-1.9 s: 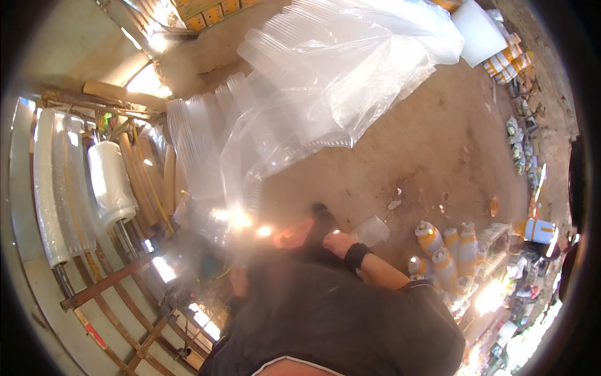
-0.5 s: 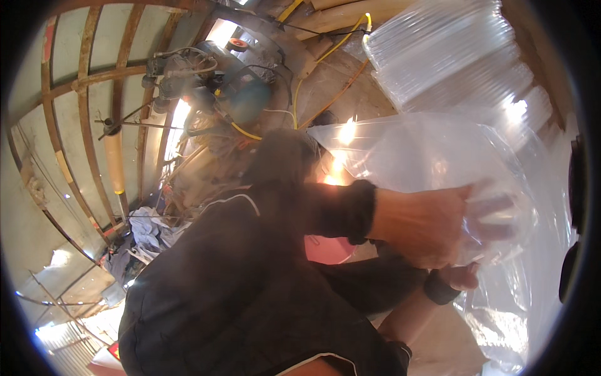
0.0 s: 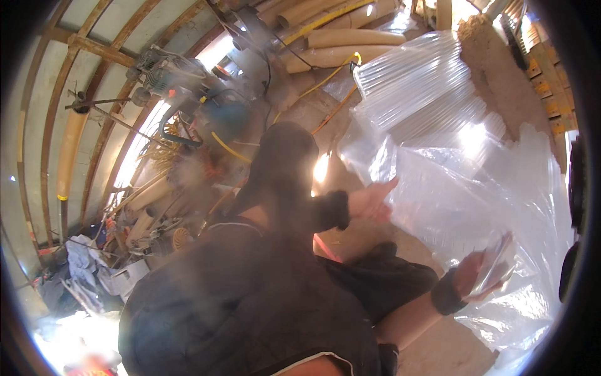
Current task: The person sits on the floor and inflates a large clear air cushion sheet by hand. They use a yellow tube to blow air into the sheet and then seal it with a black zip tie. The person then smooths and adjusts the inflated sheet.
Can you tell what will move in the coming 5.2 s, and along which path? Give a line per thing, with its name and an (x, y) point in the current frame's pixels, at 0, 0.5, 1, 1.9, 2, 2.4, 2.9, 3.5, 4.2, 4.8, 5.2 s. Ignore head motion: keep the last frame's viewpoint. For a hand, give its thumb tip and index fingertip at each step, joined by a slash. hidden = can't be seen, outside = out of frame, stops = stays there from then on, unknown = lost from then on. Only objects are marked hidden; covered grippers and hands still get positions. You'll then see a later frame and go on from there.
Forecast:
clear plastic air cushion sheet: (474, 230) (499, 244) (464, 172) (446, 143) (447, 147) (454, 148) (474, 196) (461, 204) (463, 211) (465, 217) (461, 210)
yellow-orange air tube: (335, 109) (335, 109) (335, 109) (348, 95) (347, 93) (318, 94) (274, 37) (368, 190) (353, 250) (400, 268) (381, 251)
left hand: (397, 175)/(390, 189) (530, 89)/(546, 103) (331, 111)/(328, 115) (343, 118)/(340, 112) (341, 117)/(339, 110) (324, 125)/(325, 123) (272, 39)/(286, 31) (372, 164)/(364, 168) (339, 147)/(350, 141) (355, 200)/(368, 199) (347, 207)/(356, 209)
right hand: (500, 288)/(508, 248) (460, 367)/(469, 343) (454, 211)/(447, 211) (458, 208)/(457, 204) (465, 210)/(455, 214) (448, 197)/(459, 192) (426, 190)/(422, 184) (369, 196)/(361, 198) (388, 201)/(380, 198) (394, 204)/(388, 204) (388, 201)/(382, 201)

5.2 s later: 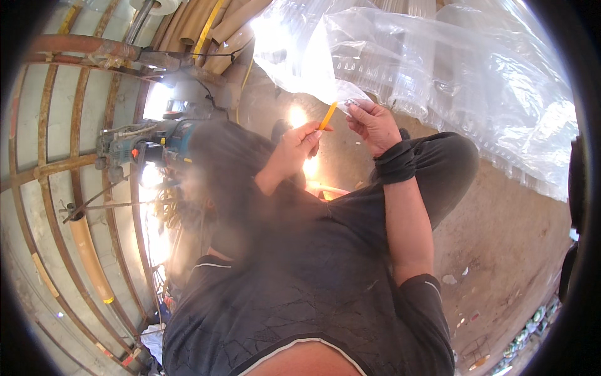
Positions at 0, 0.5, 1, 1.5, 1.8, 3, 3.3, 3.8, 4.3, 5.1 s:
clear plastic air cushion sheet: (427, 61) (420, 60) (418, 62) (418, 63) (418, 63) (394, 59) (392, 58) (385, 52) (375, 50) (315, 34)
yellow-orange air tube: (328, 117) (330, 124) (338, 130) (336, 132) (335, 129) (320, 119) (320, 111) (290, 97) (290, 77) (274, 168)
left hand: (319, 133)/(331, 130) (320, 139)/(329, 136) (326, 142)/(330, 140) (326, 143)/(326, 140) (326, 140)/(326, 137) (312, 124)/(317, 133) (312, 123)/(316, 131) (284, 108)/(293, 110) (290, 85)/(292, 85) (323, 141)/(319, 146)
right hand: (354, 102)/(351, 107) (352, 101)/(351, 109) (351, 102)/(352, 110) (344, 108)/(345, 120) (346, 108)/(344, 118) (319, 123)/(320, 127) (321, 119)/(320, 120) (291, 91)/(288, 84) (294, 74)/(291, 73) (206, 97)/(205, 90)

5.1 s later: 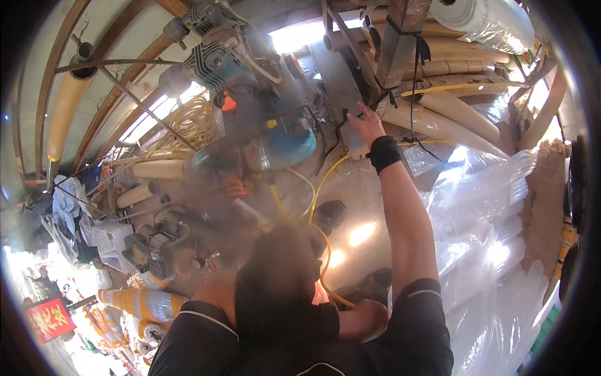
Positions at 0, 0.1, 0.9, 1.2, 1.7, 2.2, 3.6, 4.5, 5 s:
clear plastic air cushion sheet: (470, 268) (469, 264) (466, 344) (455, 355) (451, 356) (449, 347) (446, 357) (445, 365) (451, 348)
yellow-orange air tube: (325, 277) (325, 281) (407, 282) (342, 310) (393, 304) (379, 310) (320, 286) (327, 307) (330, 289)
black tie cord: (415, 139) (415, 139) (423, 253) (398, 259) (392, 253) (384, 246) (379, 253) (391, 282) (383, 266)
left hand: (376, 321)/(370, 317) (377, 323)/(374, 320) (402, 285)/(393, 292) (395, 300)/(383, 309) (370, 305)/(365, 305) (372, 312)/(361, 310) (364, 314)/(359, 310) (384, 314)/(372, 321) (367, 322)/(366, 330)
right hand: (348, 118)/(354, 107) (350, 122)/(352, 110) (420, 313)/(415, 304) (399, 311)/(396, 304) (381, 311)/(379, 302) (374, 285)/(375, 276) (365, 303)/(359, 293) (356, 344)/(361, 341) (388, 280)/(379, 268)

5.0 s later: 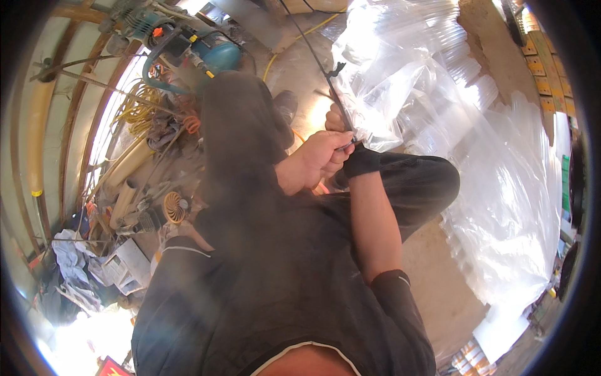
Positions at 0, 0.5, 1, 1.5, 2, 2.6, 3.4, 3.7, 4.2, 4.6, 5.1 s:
clear plastic air cushion sheet: (460, 132) (451, 135) (458, 141) (464, 140) (456, 134) (459, 137) (485, 168) (490, 183) (490, 183) (482, 166) (479, 151)
yellow-orange air tube: (300, 137) (290, 130) (288, 134) (288, 136) (293, 132) (295, 132) hidden hidden (295, 107) (307, 121) (305, 114)
black tie cord: (336, 96) (320, 85) (324, 89) (331, 89) (334, 90) (338, 99) (322, 65) (315, 51) (322, 51) (326, 70) (341, 78)
left hand: (348, 137)/(355, 149) (331, 128)/(327, 135) (340, 136)/(342, 130) (345, 136)/(343, 134) (346, 117)/(349, 128) (351, 126)/(349, 136) (322, 131)/(326, 141) (318, 123)/(317, 125) (328, 117)/(332, 115) (346, 125)/(348, 128) (359, 118)/(357, 119)
right hand: (346, 100)/(331, 94) (348, 148)/(340, 149) (338, 111)/(335, 113) (335, 111)/(341, 113) (371, 116)/(364, 105) (357, 148)/(353, 148) (327, 140)/(324, 135) (337, 133)/(342, 126) (354, 132)/(353, 127) (354, 131)/(351, 125) (363, 130)/(362, 126)

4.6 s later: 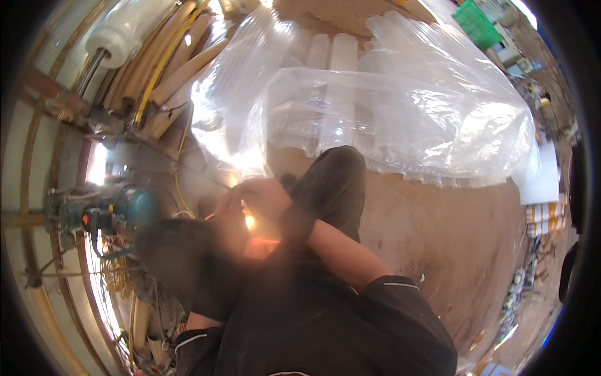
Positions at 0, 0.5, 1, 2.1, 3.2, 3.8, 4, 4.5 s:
clear plastic air cushion sheet: (366, 118) (348, 113) (328, 113) (330, 105) (313, 112) (311, 119) (308, 121) (297, 126)
yellow-orange air tube: (211, 217) (217, 212) (214, 209) (210, 212) (211, 207) (243, 185) (217, 213) hidden
black tie cord: (193, 174) (210, 167) (202, 170) (207, 169) (203, 165) (189, 172) (186, 171) (177, 180)
left hand: (239, 196)/(243, 197) (242, 184)/(243, 185) (231, 180)/(235, 178) (237, 180)/(238, 190) (224, 175)/(230, 175) (203, 179)/(206, 179) (207, 179)/(208, 178) (202, 187)/(206, 187)
right hand: (242, 199)/(238, 195) (252, 189)/(252, 185) (246, 192)/(237, 183) (242, 182)/(242, 181) (234, 174)/(233, 172) (235, 174)/(236, 174) (225, 189)/(226, 186) (211, 205)/(208, 206)

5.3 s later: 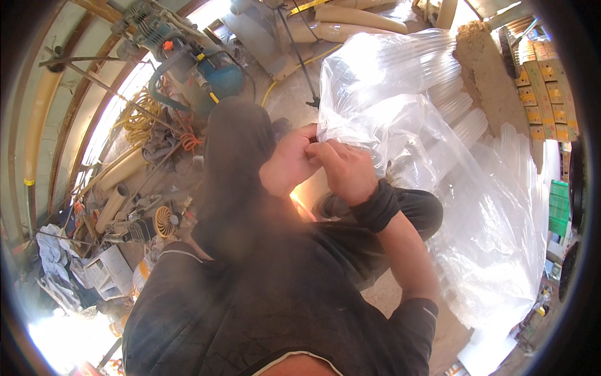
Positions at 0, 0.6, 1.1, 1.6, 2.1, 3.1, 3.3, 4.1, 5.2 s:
clear plastic air cushion sheet: (446, 169) (451, 176) (474, 189) (476, 195) (432, 175) (426, 161) (450, 167) stops
yellow-orange air tube: hidden hidden hidden hidden (314, 156) (309, 138) stops
black tie cord: (314, 99) (315, 88) (315, 98) (313, 90) (326, 85) hidden hidden (279, 59) (279, 59)
left hand: (331, 137)/(336, 135) (321, 115)/(321, 116) (314, 120)/(318, 123) (320, 122)/(327, 113) (317, 103)/(319, 112) (195, 214)/(195, 208) (190, 215)/(191, 204) (192, 209)/(189, 203) (196, 208)/(191, 203)
right hand: (328, 155)/(315, 150) (338, 149)/(347, 141) (321, 149)/(331, 150) (328, 151)/(330, 165) (341, 146)/(335, 155) (390, 144)/(374, 144) (379, 146)/(361, 148) (369, 139)/(362, 135) (364, 141)/(366, 139)

